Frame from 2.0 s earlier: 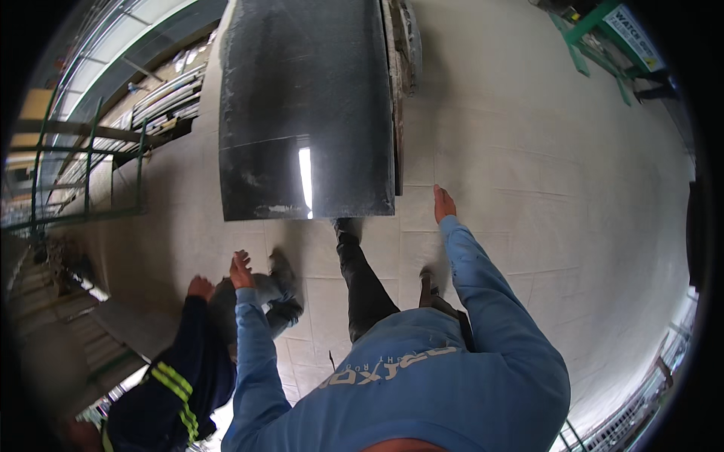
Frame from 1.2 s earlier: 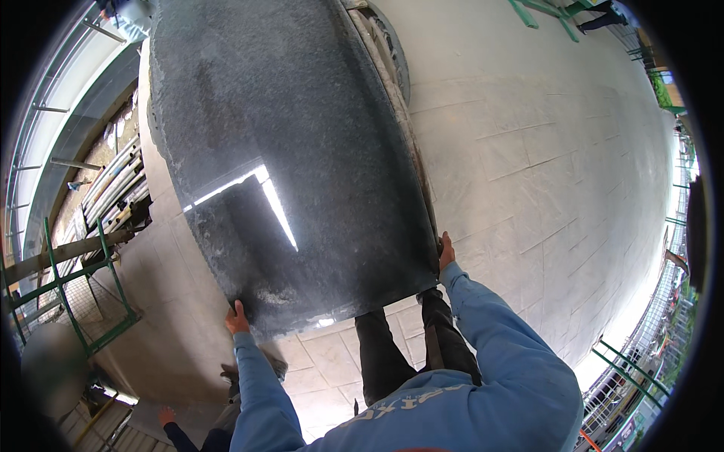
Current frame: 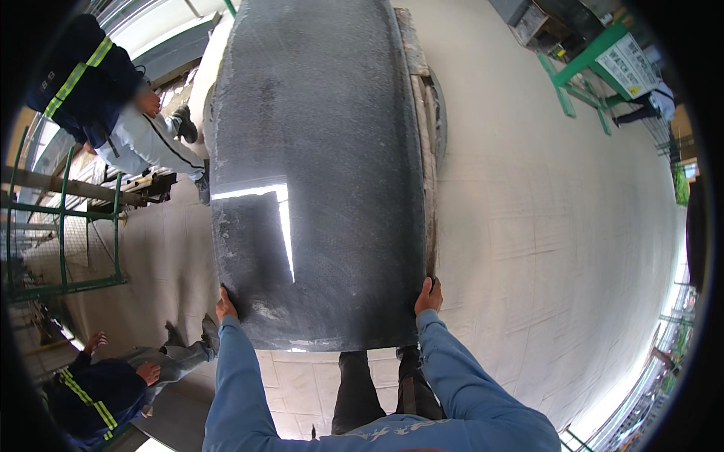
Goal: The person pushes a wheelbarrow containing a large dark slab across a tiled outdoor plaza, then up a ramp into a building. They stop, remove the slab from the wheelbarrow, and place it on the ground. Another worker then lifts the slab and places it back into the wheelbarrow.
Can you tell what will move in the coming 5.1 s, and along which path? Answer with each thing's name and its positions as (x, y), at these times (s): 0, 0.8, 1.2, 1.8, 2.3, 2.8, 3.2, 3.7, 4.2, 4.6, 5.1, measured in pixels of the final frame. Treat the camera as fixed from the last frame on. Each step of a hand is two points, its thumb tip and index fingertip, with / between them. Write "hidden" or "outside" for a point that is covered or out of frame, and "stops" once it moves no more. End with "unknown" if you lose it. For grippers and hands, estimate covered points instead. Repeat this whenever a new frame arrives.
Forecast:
large dark stone slab: (315, 130) (331, 150) (328, 164) (329, 146) (307, 131) (319, 113) (322, 111) (332, 123) (335, 137) (346, 136) (343, 133)
left hand: (224, 289)/(227, 298) (236, 286)/(240, 296) (240, 299)/(243, 308) (237, 291)/(241, 301) (224, 298)/(230, 308) (232, 291)/(240, 297) (236, 309)/(233, 317) (252, 340)/(268, 332) (254, 351)/(272, 345) (265, 349)/(282, 342) (244, 332)/(241, 335)
right hand: (431, 278)/(439, 278) (446, 279)/(449, 278) (448, 285)/(452, 284) (450, 276)/(455, 277) (435, 292)/(439, 291) (447, 277)/(447, 278) (446, 295)/(453, 296) (443, 340)/(426, 330) (448, 343)/(431, 335) (457, 332)/(440, 321) (461, 314)/(470, 319)

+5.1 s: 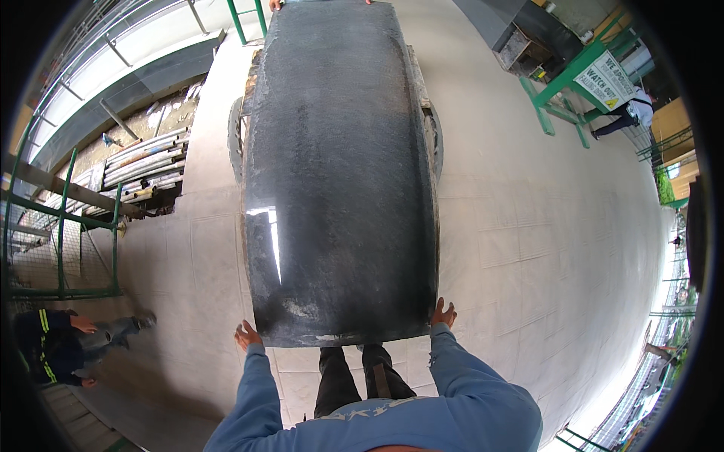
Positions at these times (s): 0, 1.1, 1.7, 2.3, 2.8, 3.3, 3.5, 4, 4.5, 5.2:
large dark stone slab: (336, 145) (312, 165) (315, 180) (333, 182) (335, 182) (333, 175) (330, 175) (332, 182) (329, 201) (329, 247)
left hand: (244, 321)/(240, 326) (238, 315)/(244, 322) (236, 296)/(242, 303) (253, 291)/(256, 300) (253, 305)/(256, 313) (251, 294)/(254, 303) (250, 295)/(253, 304) (253, 295)/(257, 303) (251, 299)/(254, 307) (250, 300)/(252, 309)
right hand: (441, 300)/(450, 305) (418, 289)/(418, 293) (409, 284)/(410, 286) (427, 274)/(429, 280) (434, 284)/(438, 290) (428, 278)/(430, 285) (426, 277)/(429, 284) (426, 275)/(430, 282) (422, 280)/(422, 288) (413, 279)/(414, 287)

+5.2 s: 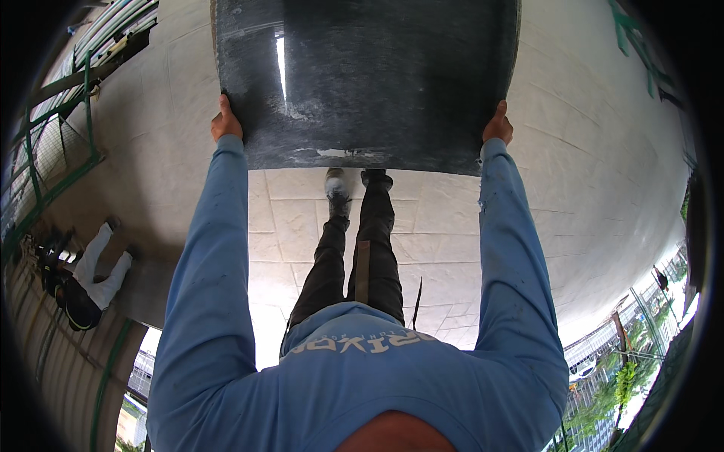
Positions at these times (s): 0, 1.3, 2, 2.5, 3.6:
large dark stone slab: (368, 28) outside hidden outside outside
left hand: (221, 96)/(228, 113) (184, 127)/(197, 140) (150, 159)/(130, 167) (339, 347)/(323, 334) (458, 380)/(450, 374)
right hand: (503, 102)/(494, 116) (495, 127)/(487, 138) (525, 129)/(510, 136) (537, 256)/(570, 232) (553, 331)/(558, 315)

